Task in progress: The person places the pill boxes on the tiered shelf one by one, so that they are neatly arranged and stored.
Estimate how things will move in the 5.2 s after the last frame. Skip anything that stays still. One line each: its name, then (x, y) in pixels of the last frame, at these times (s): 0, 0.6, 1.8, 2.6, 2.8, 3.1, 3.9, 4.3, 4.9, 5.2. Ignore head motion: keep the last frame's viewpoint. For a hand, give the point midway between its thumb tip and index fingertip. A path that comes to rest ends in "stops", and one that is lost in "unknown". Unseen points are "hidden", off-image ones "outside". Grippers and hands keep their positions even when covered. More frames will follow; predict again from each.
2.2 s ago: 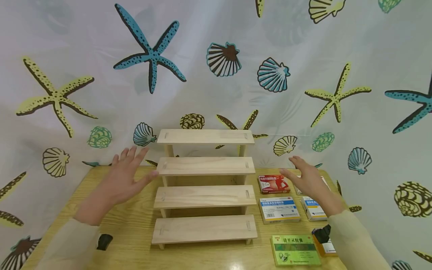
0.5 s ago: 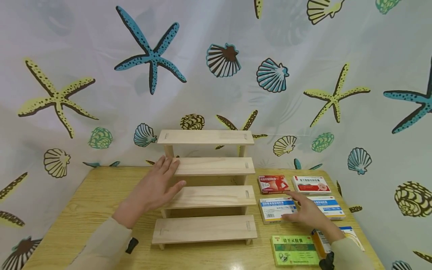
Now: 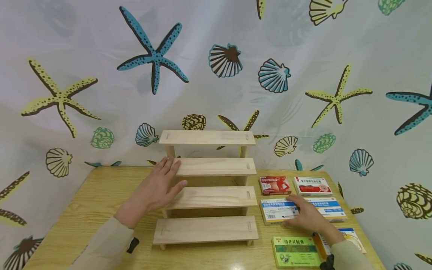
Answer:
white and blue pill box: (280, 210) (281, 210) (280, 207) (284, 187) (287, 181) (287, 172) (275, 153) (256, 148) (235, 144) (224, 139)
right hand: (265, 201) (266, 203) (268, 200) (273, 183) (274, 179) (275, 172) (265, 156) (248, 150) (229, 146) (220, 141)

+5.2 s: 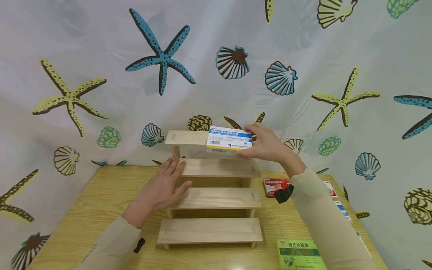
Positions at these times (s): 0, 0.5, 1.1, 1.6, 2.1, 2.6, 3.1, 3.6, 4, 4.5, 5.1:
white and blue pill box: (229, 140) (211, 136) (198, 132) (193, 134) stops
right hand: (225, 142) (208, 137) (196, 133) (192, 133) (192, 134) (192, 133) (205, 123) (237, 125) (255, 134) (261, 150) (262, 160)

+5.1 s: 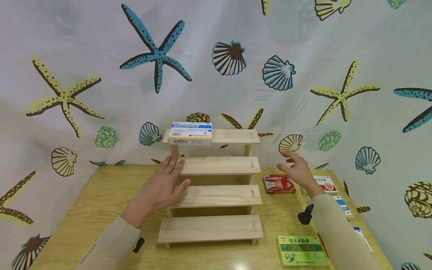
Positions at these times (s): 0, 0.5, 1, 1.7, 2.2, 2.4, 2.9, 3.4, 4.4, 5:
red pill box: (279, 184) (279, 184) (279, 184) (277, 184) (277, 184) (274, 186) (272, 187) (270, 185) (272, 165) (278, 149)
right hand: (262, 157) (262, 162) (262, 168) (260, 172) (260, 174) (260, 176) (262, 184) (261, 183) (266, 163) (273, 149)

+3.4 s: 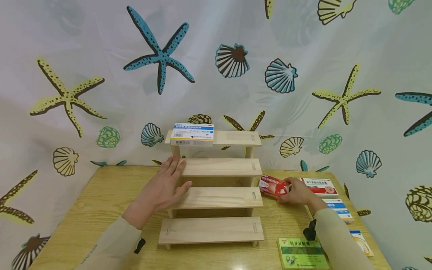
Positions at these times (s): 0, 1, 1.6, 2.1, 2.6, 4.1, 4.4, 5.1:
red pill box: (274, 187) (279, 165) (286, 149) (282, 138) (270, 136) (238, 134) stops
right hand: (262, 185) (267, 165) (274, 151) (271, 141) (261, 138) (233, 135) (231, 135) (230, 135)

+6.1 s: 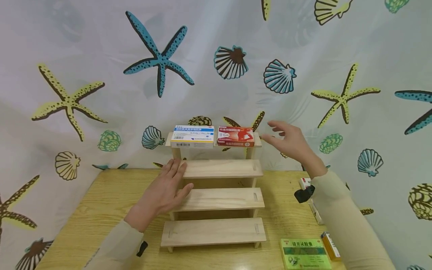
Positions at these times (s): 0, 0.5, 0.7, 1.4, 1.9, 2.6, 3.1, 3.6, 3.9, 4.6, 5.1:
green pill box: (305, 254) (305, 254) (305, 254) (305, 254) (305, 254) (306, 253) (299, 255) (298, 254) (296, 253) (296, 223) (292, 196)
white and orange vitamin D box: (331, 245) (331, 245) (331, 245) (331, 245) (331, 245) (354, 234) (352, 236) (359, 241) stops
right hand: (249, 131) (270, 157) (275, 169) (284, 202) (288, 220) (287, 232) (281, 236) (280, 242) (277, 239) (278, 215) (277, 191)

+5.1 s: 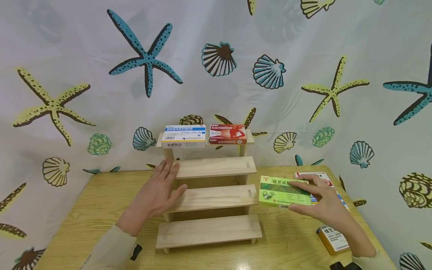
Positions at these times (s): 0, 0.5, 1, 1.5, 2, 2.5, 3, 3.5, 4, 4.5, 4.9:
green pill box: (285, 192) (269, 179) (252, 171) (234, 167) (220, 168) (211, 168) (208, 166) stops
right hand: (270, 188) (257, 175) (241, 169) (225, 164) (212, 164) (204, 164) (201, 163) (200, 161) (199, 162) (200, 161) (215, 163)

